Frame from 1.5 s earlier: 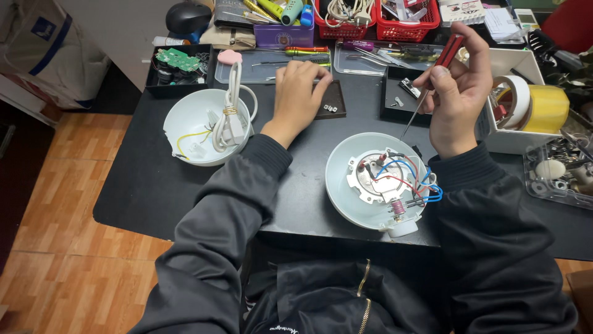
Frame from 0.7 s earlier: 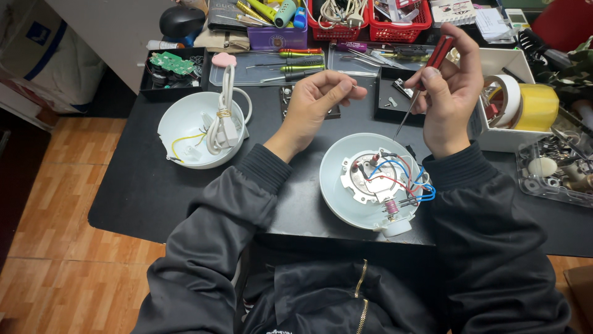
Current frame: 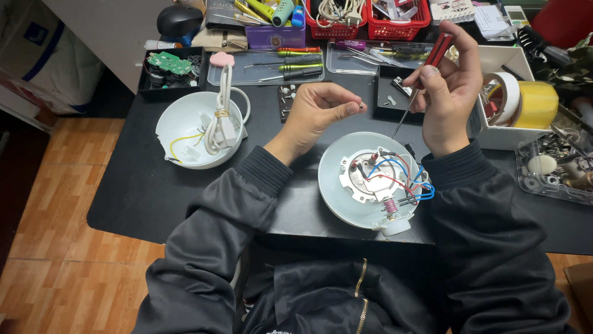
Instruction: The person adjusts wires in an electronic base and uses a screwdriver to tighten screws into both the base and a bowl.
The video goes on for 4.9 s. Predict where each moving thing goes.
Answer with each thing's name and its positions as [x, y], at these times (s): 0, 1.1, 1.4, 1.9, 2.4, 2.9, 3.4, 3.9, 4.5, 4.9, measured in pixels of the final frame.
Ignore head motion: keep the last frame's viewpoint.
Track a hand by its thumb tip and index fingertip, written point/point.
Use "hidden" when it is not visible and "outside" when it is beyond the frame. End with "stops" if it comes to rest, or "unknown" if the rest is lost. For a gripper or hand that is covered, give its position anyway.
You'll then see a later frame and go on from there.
red-handled screwdriver: [424, 75] [426, 75] [425, 74] [424, 75] [425, 76] [426, 73] [428, 71] [463, 66] [487, 168] [482, 182]
small screw: [361, 106] [358, 103] [355, 93] [361, 112] [389, 153] hidden hidden hidden hidden hidden
left hand: [360, 109]/[359, 103] [357, 107]/[357, 98] [352, 96]/[356, 90] [363, 114]/[354, 92] [389, 154]/[390, 150] [400, 186]/[404, 187] [379, 172]/[383, 183] [386, 174]/[387, 186] [392, 180]/[399, 190] [397, 191]/[401, 188]
right hand: [425, 65]/[443, 26] [425, 65]/[444, 28] [425, 66]/[443, 27] [424, 66]/[442, 27] [422, 65]/[442, 27] [423, 67]/[441, 26] [423, 64]/[442, 26] [468, 57]/[497, 20] [491, 176]/[553, 134] [476, 192]/[548, 167]

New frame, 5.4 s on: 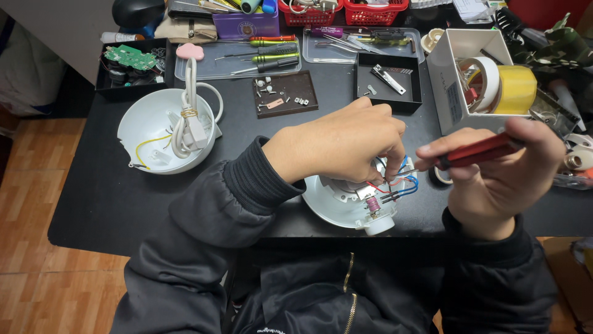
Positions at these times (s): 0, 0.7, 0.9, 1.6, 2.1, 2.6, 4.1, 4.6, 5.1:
red-handled screwdriver: [454, 159] [437, 152] [434, 151] [430, 148] [434, 150] [443, 156] [425, 149] [422, 155] [420, 157]
left hand: [379, 183]/[385, 184] [379, 184]/[381, 183] [381, 188]/[375, 165] [380, 185]/[381, 176] [377, 181]/[379, 183] [377, 184]/[380, 182] [377, 178]/[378, 184] [376, 174]/[379, 183] [383, 185]/[376, 164]
right hand: [458, 162]/[509, 127] [441, 162]/[473, 121] [438, 159]/[469, 122] [425, 158]/[458, 113] [427, 170]/[466, 117] [432, 161]/[497, 127] [408, 154]/[455, 130] [414, 159]/[447, 141] [418, 160]/[427, 138]

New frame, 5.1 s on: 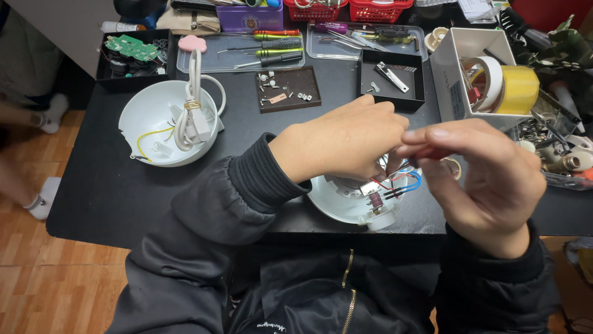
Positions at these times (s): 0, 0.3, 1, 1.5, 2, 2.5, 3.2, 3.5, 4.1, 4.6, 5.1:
red-handled screwdriver: [426, 153] [427, 155] [426, 156] [429, 156] [426, 155] [431, 153] [432, 153] [427, 155] [440, 157] [439, 162] [431, 158]
left hand: [386, 182]/[379, 160] [379, 171]/[383, 180] [381, 175]/[380, 178] [381, 183]/[378, 167] [379, 175]/[392, 173] [378, 173]/[381, 181] [378, 173]/[381, 179] [377, 173]/[382, 179] [377, 174]/[382, 179] [376, 173]/[382, 178] [374, 170]/[381, 181]
right hand: [423, 156]/[435, 133] [417, 156]/[436, 130] [426, 157]/[438, 135] [436, 160]/[450, 125] [436, 163]/[446, 131] [412, 158]/[464, 132] [417, 154]/[452, 130] [412, 161]/[450, 132] [417, 167]/[480, 129] [430, 161]/[493, 143] [426, 159]/[461, 143]

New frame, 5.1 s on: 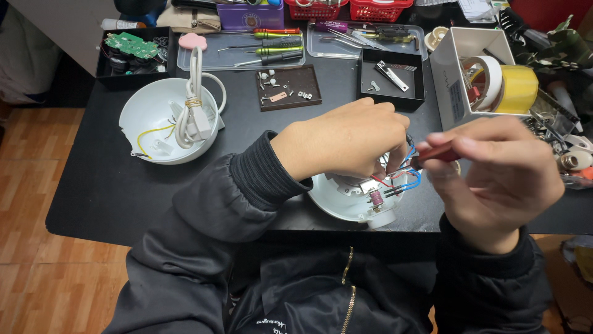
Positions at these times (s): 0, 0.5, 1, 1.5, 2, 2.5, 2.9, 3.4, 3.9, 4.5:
right hand: [427, 157]/[462, 141] [416, 164]/[462, 146] [419, 160]/[469, 143] [418, 160]/[455, 151] [426, 155]/[460, 144] [434, 158]/[467, 143] [423, 166]/[472, 151] [431, 170]/[463, 155] [427, 173]/[487, 144] [425, 161]/[488, 147]

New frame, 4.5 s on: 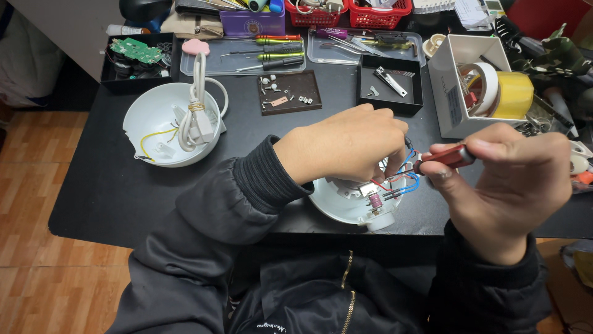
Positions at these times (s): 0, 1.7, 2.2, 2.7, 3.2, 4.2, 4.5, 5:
red-handled screwdriver: hidden [560, 154] [479, 146] [454, 174] stops
white electronic base with wires: [354, 184] [356, 178] [350, 171] [345, 164] [345, 168] [349, 167] [346, 163] [347, 163]
left hand: [372, 167]/[382, 181] [414, 196]/[387, 172] [378, 212]/[378, 184] [333, 176]/[351, 184] [343, 149]/[355, 156] [383, 168]/[393, 149] [400, 174]/[399, 167] [400, 168]/[400, 162]
right hand: [422, 165]/[483, 150] [588, 155]/[569, 145] [457, 164]/[468, 162] [421, 176]/[423, 160] [395, 208]/[394, 186] [423, 176]/[426, 172] [438, 163]/[431, 164] [467, 155]/[472, 157]

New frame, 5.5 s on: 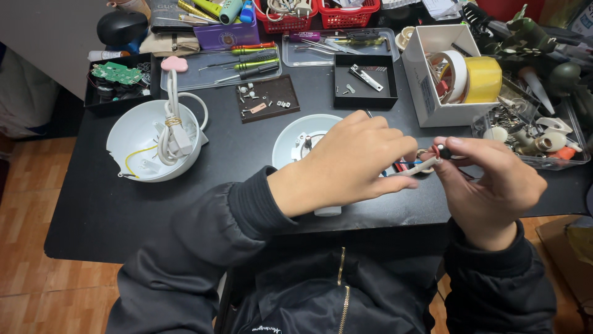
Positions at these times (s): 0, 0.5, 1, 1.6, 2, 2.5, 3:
left hand: [414, 182]/[402, 163] [403, 169]/[397, 151] [393, 180]/[395, 169] [427, 156]/[407, 160] [418, 134]/[432, 151] [413, 138]/[435, 124] [384, 137]/[389, 128]
right hand: [430, 152]/[454, 142] [440, 142]/[473, 124] [445, 142]/[474, 133] [448, 132]/[451, 129] [460, 127]/[463, 122] [471, 124]/[469, 120] [438, 143]/[460, 126]

